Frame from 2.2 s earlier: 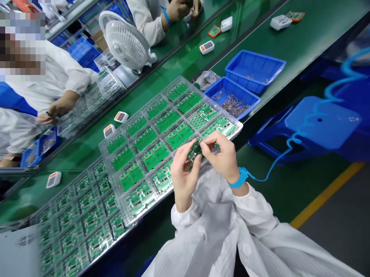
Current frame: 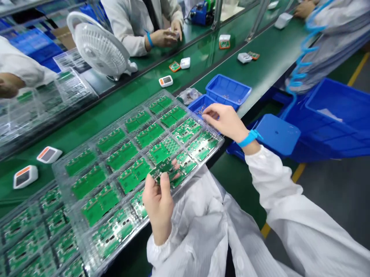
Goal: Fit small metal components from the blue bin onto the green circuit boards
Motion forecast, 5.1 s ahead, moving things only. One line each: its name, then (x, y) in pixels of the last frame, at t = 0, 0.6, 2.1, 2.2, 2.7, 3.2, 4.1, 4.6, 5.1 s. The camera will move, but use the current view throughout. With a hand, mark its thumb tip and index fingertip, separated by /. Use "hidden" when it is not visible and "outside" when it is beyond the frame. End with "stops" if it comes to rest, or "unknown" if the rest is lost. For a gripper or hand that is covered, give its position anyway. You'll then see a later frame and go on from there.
green circuit board: (164, 171) (166, 173) (167, 172) (166, 172) (173, 169) (173, 170) (169, 171) (171, 171) (174, 170)
small metal component: hidden hidden (203, 107) (203, 105) (187, 146) (182, 166) (185, 168) (186, 169) (189, 171)
left hand: (165, 171)/(161, 190) (169, 173)/(167, 185) (168, 173)/(166, 186) (167, 173)/(164, 181) (176, 166)/(175, 160) (180, 167)/(180, 162) (182, 169)/(182, 169) (182, 171)/(185, 169) (187, 173)/(184, 171)
right hand: (201, 120)/(200, 121) (205, 110)/(201, 111) (204, 107)/(203, 109) (202, 107)/(201, 109) (185, 145)/(187, 147) (180, 166)/(181, 165) (187, 164)/(183, 165) (188, 166)/(185, 169) (191, 169)/(188, 172)

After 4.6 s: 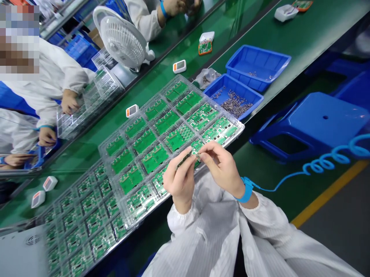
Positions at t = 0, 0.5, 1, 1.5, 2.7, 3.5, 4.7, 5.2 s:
green circuit board: (185, 157) (188, 156) (191, 157) (192, 155) (190, 157) (186, 163) (192, 161) (193, 162)
left hand: (195, 158)/(197, 156) (199, 160)/(197, 157) (200, 162)/(200, 158) (198, 161)/(202, 154) (196, 156)/(198, 155) (187, 158)/(191, 157) (202, 159)/(201, 159) (204, 161)/(202, 163)
right hand: (200, 153)/(198, 156) (202, 156)/(200, 159) (204, 158)/(201, 161) (205, 157)/(202, 160) (202, 161)/(200, 163) (214, 136)/(212, 138) (205, 159)/(203, 160) (204, 166)/(203, 162)

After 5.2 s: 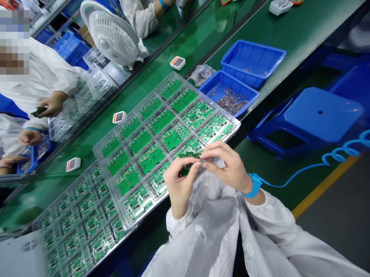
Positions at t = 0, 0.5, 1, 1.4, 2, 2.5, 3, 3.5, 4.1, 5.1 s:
green circuit board: (190, 161) (191, 161) (193, 159) (193, 156) (195, 158) (198, 165) (198, 162) (203, 167) (203, 165) (197, 160)
left hand: (200, 160)/(198, 162) (202, 161)/(202, 163) (201, 159)/(202, 161) (200, 158)/(203, 159) (199, 161)/(191, 146) (204, 164)/(204, 151) (204, 164)/(203, 150) (209, 168)/(208, 155) (208, 165)/(207, 153) (200, 160)/(201, 153)
right hand: (200, 165)/(199, 161) (205, 163)/(200, 163) (204, 164)/(202, 161) (202, 161)/(205, 159) (207, 153)/(208, 156) (205, 152)/(208, 154) (206, 154)/(207, 152) (211, 162)/(212, 158) (209, 159)/(211, 157) (250, 65)/(249, 70)

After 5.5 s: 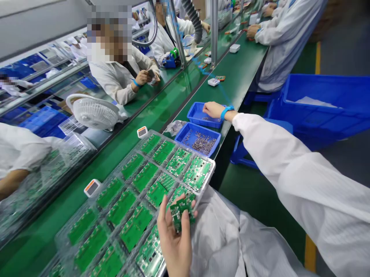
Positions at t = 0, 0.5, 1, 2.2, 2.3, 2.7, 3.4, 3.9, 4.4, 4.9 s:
green circuit board: (182, 211) (186, 203) (188, 205) (182, 208) (186, 206) (195, 199) (193, 202) (189, 200) (173, 183) (164, 182)
left hand: (183, 211)/(174, 198) (191, 200)/(189, 187) (192, 210)/(197, 199) (193, 211)/(193, 207) (194, 211)/(195, 204) (199, 207)/(185, 186) (200, 206)/(190, 193) (194, 204)/(185, 193) (181, 228)/(159, 227) (188, 223)/(184, 219)
right hand: (202, 112)/(202, 116) (189, 202)/(196, 200) (192, 213)/(198, 211) (189, 217)/(197, 207) (196, 209)/(203, 206) (204, 190)/(213, 193) (200, 189)/(205, 193) (195, 191)/(201, 193) (173, 180)/(178, 172) (166, 182)/(165, 181)

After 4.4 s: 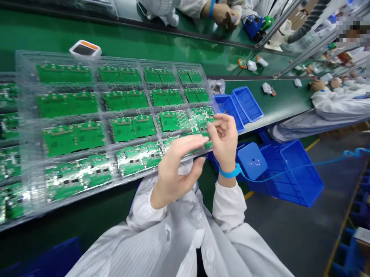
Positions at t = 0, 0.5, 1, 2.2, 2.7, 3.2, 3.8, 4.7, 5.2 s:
green circuit board: (202, 125) (183, 119) (178, 119) stops
green circuit board: (169, 122) (169, 122) (169, 122) (176, 127) (175, 131) (174, 135) (189, 151) stops
left hand: (203, 159)/(206, 141) (210, 160)/(217, 154) (211, 160)/(219, 155) (195, 147)/(174, 109) unknown
right hand: (207, 123)/(211, 122) (184, 121)/(182, 119) (168, 130)/(167, 118) (187, 138)/(174, 121) (212, 142)/(208, 139) (206, 134)/(204, 136) (207, 148)/(206, 149) (208, 152)/(203, 154) (208, 153)/(203, 156)

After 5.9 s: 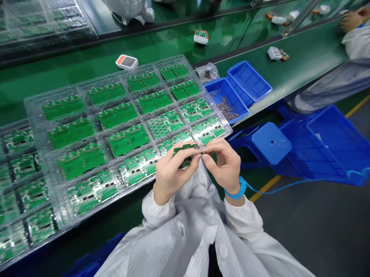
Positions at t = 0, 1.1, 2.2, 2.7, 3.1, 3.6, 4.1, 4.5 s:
green circuit board: (186, 152) (199, 150) (200, 151) (201, 151) (202, 154) (206, 153) (201, 152) (200, 153)
left hand: (198, 154)/(200, 153) (199, 155)/(210, 150) (203, 156)/(211, 140) (205, 155)/(209, 140) (207, 158)/(213, 143) (208, 157)/(214, 141) (203, 155)/(210, 144) (198, 157)/(207, 146)
right hand: (201, 154)/(201, 153) (211, 150)/(213, 156) (212, 141)/(210, 148) (213, 144)/(210, 141) (217, 147)/(213, 146) (216, 146)/(213, 144) (249, 87)/(242, 86) (248, 86)/(241, 85)

